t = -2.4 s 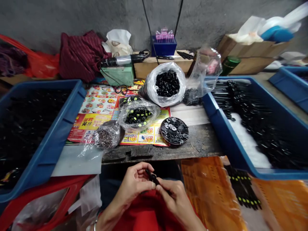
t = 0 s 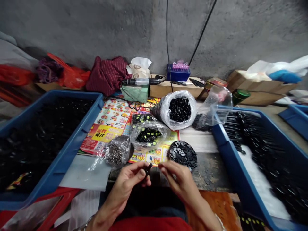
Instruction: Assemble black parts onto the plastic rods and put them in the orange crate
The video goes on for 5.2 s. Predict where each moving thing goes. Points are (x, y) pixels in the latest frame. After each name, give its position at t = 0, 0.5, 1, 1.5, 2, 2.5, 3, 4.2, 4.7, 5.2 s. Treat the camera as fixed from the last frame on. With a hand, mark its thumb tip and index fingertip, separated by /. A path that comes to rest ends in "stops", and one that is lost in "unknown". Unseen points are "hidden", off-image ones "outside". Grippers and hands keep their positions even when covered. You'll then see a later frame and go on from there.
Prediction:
black plastic rod assembly: (148, 170) (140, 172) (132, 145) (130, 140) (155, 156) (161, 165) (164, 173) (166, 178) stops
black cap with green dot: hidden hidden hidden hidden (151, 180) (158, 185) (167, 176) stops
left hand: (148, 170)/(150, 169) (143, 177)/(140, 169) (139, 149)/(138, 142) (139, 140)/(136, 134) (158, 160)/(155, 151) (162, 168)/(160, 161) (164, 178)/(162, 174) (165, 183)/(166, 179) stops
right hand: (162, 169)/(156, 167) (147, 138)/(142, 139) (159, 130)/(155, 130) (160, 132)/(157, 130) (148, 182)/(148, 178) (158, 187)/(153, 184) (168, 178)/(166, 171) (170, 175)/(168, 190) (166, 180)/(167, 177) (170, 177)/(167, 175)

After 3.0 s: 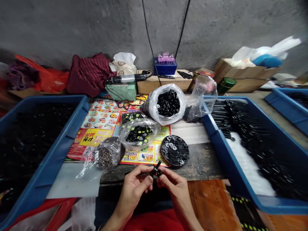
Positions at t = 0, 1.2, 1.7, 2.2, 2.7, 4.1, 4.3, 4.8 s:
black plastic rod assembly: (155, 171) (157, 175) (157, 175) (158, 177) (160, 178) (162, 181) (163, 183) (163, 184)
black cap with green dot: (158, 173) (159, 175) (158, 174) (159, 174) (161, 175) (163, 180) stops
left hand: (154, 176)/(154, 172) (156, 181)/(157, 176) (156, 180)/(157, 175) (158, 181)/(157, 177) (160, 182)/(157, 180) (163, 188)/(161, 182) (164, 190)/(162, 185) (163, 189)/(161, 184)
right hand: (159, 176)/(158, 169) (161, 172)/(160, 187) (157, 178)/(159, 175) (161, 174)/(159, 173) (163, 174)/(160, 171) (162, 183)/(166, 189) (165, 180)/(165, 193) (166, 181)/(163, 196)

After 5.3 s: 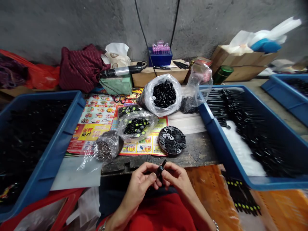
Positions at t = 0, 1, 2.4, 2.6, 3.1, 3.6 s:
black plastic rod assembly: (160, 171) (162, 172) (163, 176) (164, 182) (164, 181) (165, 176)
black cap with green dot: (161, 169) (165, 169) (165, 173) (166, 175) (166, 173) (167, 170)
left hand: (159, 173)/(159, 170) (154, 179)/(157, 174) (155, 185)/(154, 174) (162, 188)/(154, 178) (165, 193)/(155, 178) (166, 189)/(157, 176)
right hand: (162, 171)/(161, 170) (158, 176)/(156, 166) (159, 184)/(155, 175) (165, 181)/(159, 170) (167, 177)/(160, 171) (168, 174)/(161, 170)

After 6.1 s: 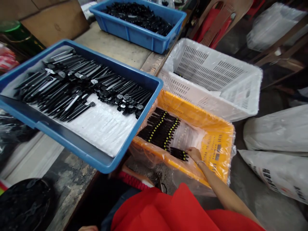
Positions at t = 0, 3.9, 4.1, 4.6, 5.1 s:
right hand: (185, 150)/(186, 150) outside outside outside outside

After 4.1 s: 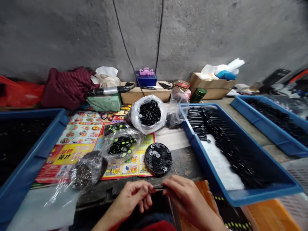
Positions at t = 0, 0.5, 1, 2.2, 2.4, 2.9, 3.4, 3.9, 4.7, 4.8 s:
black plastic rod with round head: (158, 187) (152, 196) (153, 203) (177, 195) (178, 189) (172, 184) (171, 181) (173, 187) (163, 190) (161, 192)
small black disc: hidden hidden hidden hidden hidden (158, 168) (156, 166) (156, 172) (158, 184) (157, 185)
left hand: (150, 185)/(155, 194) (150, 195)/(150, 210) (147, 199)/(150, 208) (157, 170)/(160, 169) (157, 171)/(160, 168) (156, 169)/(159, 169) (153, 167)/(158, 167) (153, 174)/(158, 171) (157, 184)/(156, 183) (156, 185)/(155, 183)
right hand: (167, 189)/(161, 189) (157, 199)/(152, 203) (154, 203)/(152, 208) (175, 192)/(172, 198) (177, 184)/(173, 189) (171, 180)/(167, 183) (170, 178)/(167, 181) (173, 181)/(165, 181) (163, 193)/(159, 189) (162, 194)/(157, 191)

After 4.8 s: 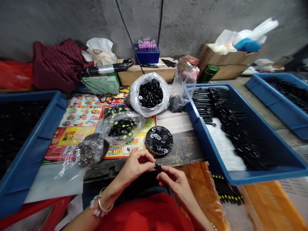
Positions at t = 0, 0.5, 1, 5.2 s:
black plastic rod with round head: (160, 171) (157, 172) (157, 174) (141, 194)
right hand: (160, 173)/(156, 170) (157, 175)/(152, 173) (156, 175)/(152, 175) (133, 185)/(134, 192)

